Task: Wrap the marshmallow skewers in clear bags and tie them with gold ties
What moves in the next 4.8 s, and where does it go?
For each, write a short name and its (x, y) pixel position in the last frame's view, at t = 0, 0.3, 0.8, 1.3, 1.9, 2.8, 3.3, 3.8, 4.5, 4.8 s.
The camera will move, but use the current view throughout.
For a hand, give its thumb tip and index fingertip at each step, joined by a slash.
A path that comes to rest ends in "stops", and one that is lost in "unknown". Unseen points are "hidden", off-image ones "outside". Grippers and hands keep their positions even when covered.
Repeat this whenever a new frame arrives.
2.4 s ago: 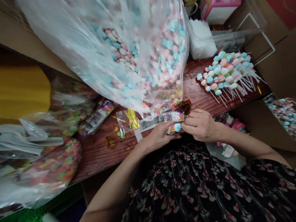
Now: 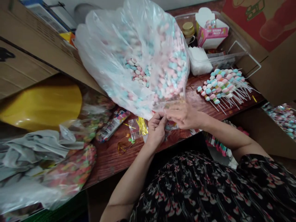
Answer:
pastel marshmallow skewer: (168, 126) (167, 127) (168, 124) (169, 132) (166, 133) (163, 134) (159, 137) (175, 127) (174, 124) (176, 125)
clear printed wrapper bag: (168, 126) (167, 127) (168, 125) (169, 134) (166, 134) (163, 135) (159, 139) (175, 128) (174, 125) (176, 126)
gold twist tie: hidden hidden hidden hidden hidden hidden (188, 125) (178, 120) (179, 117) (181, 118)
left hand: (167, 116)/(166, 119) (160, 114)/(160, 117) (168, 121)/(171, 122) (169, 121)/(170, 126) (171, 123)/(172, 126) (164, 131)/(166, 132) (161, 132)/(162, 130) (178, 123)/(180, 126) (177, 118)/(176, 125) (179, 119)/(178, 127)
right hand: (172, 115)/(171, 121) (170, 125)/(168, 118) (169, 119)/(167, 121) (170, 116)/(166, 112) (173, 119)/(177, 121) (181, 135)/(183, 126) (182, 135)/(183, 137) (182, 122)/(178, 123) (181, 122)/(181, 115) (181, 122)/(182, 123)

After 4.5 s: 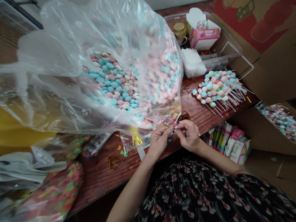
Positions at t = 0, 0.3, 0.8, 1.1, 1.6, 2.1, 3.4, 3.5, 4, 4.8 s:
pastel marshmallow skewer: (171, 134) (173, 134) (171, 155) (168, 160) (172, 136) (176, 120) outside hidden hidden hidden
clear printed wrapper bag: (170, 136) (172, 136) (170, 156) (167, 160) (172, 136) (176, 119) outside hidden hidden hidden
gold twist tie: (175, 126) (177, 126) (182, 142) (183, 162) (176, 138) (178, 132) hidden hidden hidden hidden
left hand: (173, 128)/(173, 135) (176, 129)/(174, 136) (185, 152)/(184, 154) (183, 165)/(180, 164) (175, 144)/(173, 143) (181, 138)/(173, 114) (123, 210)/(120, 221) (143, 188)/(145, 191) (163, 133)/(167, 131) (168, 133)/(168, 131)
right hand: (178, 131)/(178, 125) (178, 131)/(178, 132) (190, 153)/(186, 150) (184, 159)/(183, 158) (180, 138)/(180, 140) (180, 131)/(182, 135) (177, 149)/(173, 153) (182, 143)/(179, 146) (215, 118)/(210, 118) (221, 108)/(217, 107)

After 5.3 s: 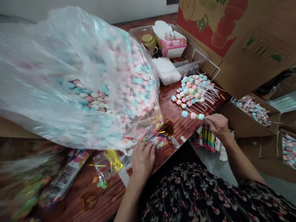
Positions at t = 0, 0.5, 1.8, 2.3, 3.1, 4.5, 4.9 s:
pastel marshmallow skewer: (193, 115) (193, 116) (172, 141) (169, 145) (165, 146) (163, 158) (165, 156)
clear printed wrapper bag: (156, 142) (156, 142) (151, 144) (154, 144) (156, 144) (161, 157) (161, 155)
left hand: (154, 146)/(153, 146) (151, 147)/(151, 146) (146, 148)/(147, 151) (147, 150)/(148, 153) (148, 150)/(148, 153) (173, 165)/(167, 163) (171, 163)/(166, 156)
right hand: (206, 119)/(204, 119) (200, 116)/(202, 119) (188, 140)/(185, 140) (186, 141)/(183, 140) (183, 140)/(179, 141) (175, 151)/(175, 149) (175, 147)/(178, 147)

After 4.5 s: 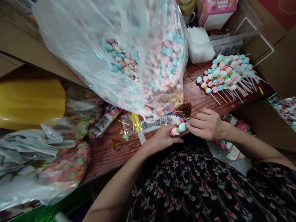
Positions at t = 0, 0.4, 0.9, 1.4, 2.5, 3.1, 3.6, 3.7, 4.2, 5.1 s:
pastel marshmallow skewer: (176, 131) (178, 130) (176, 132) (170, 129) (169, 133) (165, 135) (160, 124) (162, 127) (161, 133) (161, 144)
clear printed wrapper bag: (172, 133) (172, 131) (174, 133) (167, 132) (169, 133) (165, 135) (160, 126) (162, 128) (161, 135) (160, 146)
left hand: (183, 141)/(178, 138) (181, 139)/(178, 133) (186, 145)/(183, 130) (168, 134)/(168, 133) (179, 137)/(174, 134) (169, 127)/(167, 128) (156, 120)/(158, 117) (158, 121)/(160, 117) (163, 122)/(166, 126) (168, 134)/(167, 141)
right hand: (190, 128)/(189, 127) (190, 125)/(193, 127) (182, 129)/(184, 129) (184, 122)/(185, 124) (182, 127)/(182, 126) (172, 121)/(175, 122) (161, 119)/(160, 122) (162, 118)/(158, 120) (166, 115)/(162, 115) (171, 134)/(171, 134)

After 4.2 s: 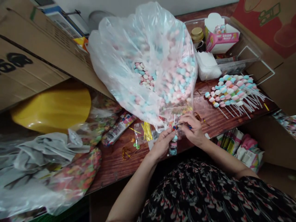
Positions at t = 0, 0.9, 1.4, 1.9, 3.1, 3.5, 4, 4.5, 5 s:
pastel marshmallow skewer: (174, 142) (173, 154) (175, 143) (175, 144) (175, 147) (177, 139) (179, 141) (179, 148) (177, 159)
clear printed wrapper bag: (173, 144) (172, 156) (175, 144) (175, 145) (174, 149) (177, 140) (179, 143) (178, 149) (176, 159)
gold twist tie: hidden hidden hidden hidden (182, 137) (173, 130) (177, 129) (188, 139) (189, 158)
left hand: (177, 132)/(178, 136) (180, 144)/(178, 151) (181, 137)/(180, 138) (178, 135)/(178, 136) (179, 139)/(179, 139) (179, 135)/(181, 135) (182, 134)/(181, 135) (188, 143)/(185, 145) (189, 161)/(186, 161)
right hand: (179, 126)/(176, 125) (183, 144)/(182, 145) (194, 109)/(193, 111) (201, 92)/(198, 90) (186, 139)/(186, 142) (184, 134)/(176, 134) (183, 134)/(186, 133) (190, 141)/(191, 144) (193, 160)/(191, 160)

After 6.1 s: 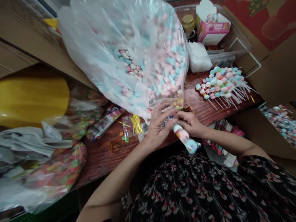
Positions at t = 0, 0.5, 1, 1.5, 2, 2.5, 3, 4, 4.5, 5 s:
pastel marshmallow skewer: (185, 138) (151, 148) (121, 210) hidden hidden hidden hidden hidden hidden hidden
clear printed wrapper bag: (185, 139) (151, 148) (121, 210) hidden hidden hidden hidden hidden hidden hidden
gold twist tie: (176, 121) (157, 143) hidden hidden hidden hidden hidden hidden hidden hidden
pastel marshmallow skewer: hidden hidden hidden (203, 91) (203, 91) (217, 102) (214, 103) (185, 121) (187, 119) (188, 121)
left hand: (173, 120)/(174, 110) (154, 149)/(158, 144) (126, 194)/(127, 198) (168, 128)/(169, 127) (169, 126)/(169, 124) (168, 126)/(167, 123) (166, 125)/(167, 123) (165, 124)/(164, 126) (166, 126)/(165, 126) (167, 127)/(165, 127)
right hand: (176, 123)/(179, 126) (155, 143)/(160, 146) (172, 140)/(170, 143) (201, 126)/(196, 126) (210, 101)/(210, 101) (229, 101)/(228, 104) (222, 101)/(221, 105) (203, 123)/(200, 124) (202, 118)/(202, 121) (204, 123)/(202, 124)

